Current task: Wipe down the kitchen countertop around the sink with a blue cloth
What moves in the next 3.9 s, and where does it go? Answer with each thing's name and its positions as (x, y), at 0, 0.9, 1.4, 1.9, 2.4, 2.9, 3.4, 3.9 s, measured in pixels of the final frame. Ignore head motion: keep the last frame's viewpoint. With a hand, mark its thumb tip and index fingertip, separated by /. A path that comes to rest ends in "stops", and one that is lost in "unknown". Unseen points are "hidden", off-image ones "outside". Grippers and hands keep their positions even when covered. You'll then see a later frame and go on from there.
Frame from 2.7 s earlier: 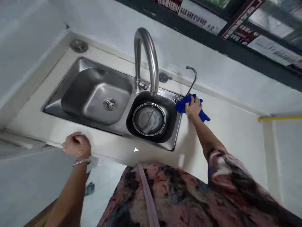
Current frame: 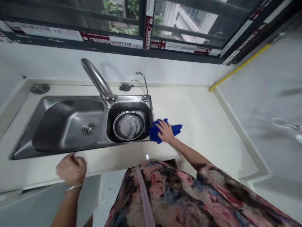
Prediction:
blue cloth: (163, 131) (215, 126) (180, 104) (162, 122) (210, 149) (221, 131) (191, 101) (159, 108)
left hand: (78, 157)/(75, 152) (99, 148)/(98, 144) (96, 148)/(95, 146) stops
right hand: (159, 132)/(156, 124) (212, 122)/(219, 123) (176, 101)/(180, 98) (158, 123)/(156, 116) (206, 146)/(207, 140) (219, 127)/(226, 128) (187, 98)/(193, 96) (154, 107)/(153, 101)

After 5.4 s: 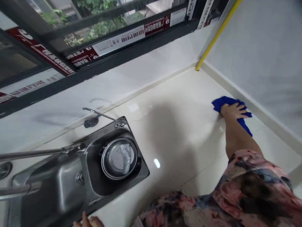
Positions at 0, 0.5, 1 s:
blue cloth: (232, 110) (183, 90) (141, 110)
right hand: (227, 105)/(237, 104) (175, 88)/(178, 82) (135, 113)/(132, 105)

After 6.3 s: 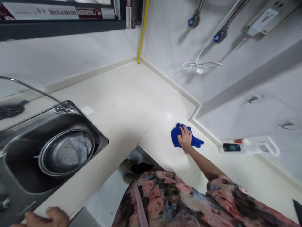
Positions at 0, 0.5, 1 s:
blue cloth: (184, 136) (183, 119) (170, 125)
right hand: (180, 135)/(180, 126) (178, 117)/(180, 111) (165, 123)/(166, 116)

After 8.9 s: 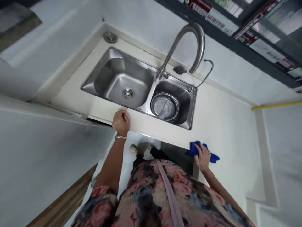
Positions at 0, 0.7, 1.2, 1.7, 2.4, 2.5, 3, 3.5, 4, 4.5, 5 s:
blue cloth: (200, 151) (181, 136) (216, 163) (231, 163) (198, 121) (198, 126) (202, 199) (209, 218) (233, 225) (232, 177) (246, 178)
left hand: (124, 117)/(125, 114) (124, 116)/(124, 110) (140, 108)/(134, 105) (140, 110)/(136, 107) (142, 111)/(139, 98) (149, 113)/(150, 100) (202, 128)/(205, 124) (209, 127)/(210, 120) (208, 126)/(210, 119) (210, 126)/(209, 118) (207, 125)/(208, 117)
right hand: (197, 155)/(197, 144) (176, 131)/(178, 123) (215, 158)/(218, 152) (234, 157)/(241, 159) (196, 116)/(200, 111) (195, 122)/(200, 116) (201, 192)/(209, 193) (216, 213)/(223, 224) (242, 223)/outside (235, 171)/(242, 172) (252, 173)/(258, 177)

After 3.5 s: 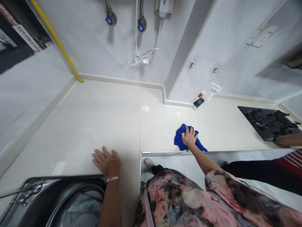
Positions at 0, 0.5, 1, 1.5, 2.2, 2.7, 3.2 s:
blue cloth: (188, 137) (184, 117) (157, 116) (154, 103) (136, 99) (124, 134) (163, 140)
right hand: (184, 132)/(187, 127) (181, 113)/(186, 110) (152, 114)/(151, 107) (150, 99)/(151, 94) (130, 96)/(131, 91) (117, 138)/(110, 131) (157, 140)/(151, 133)

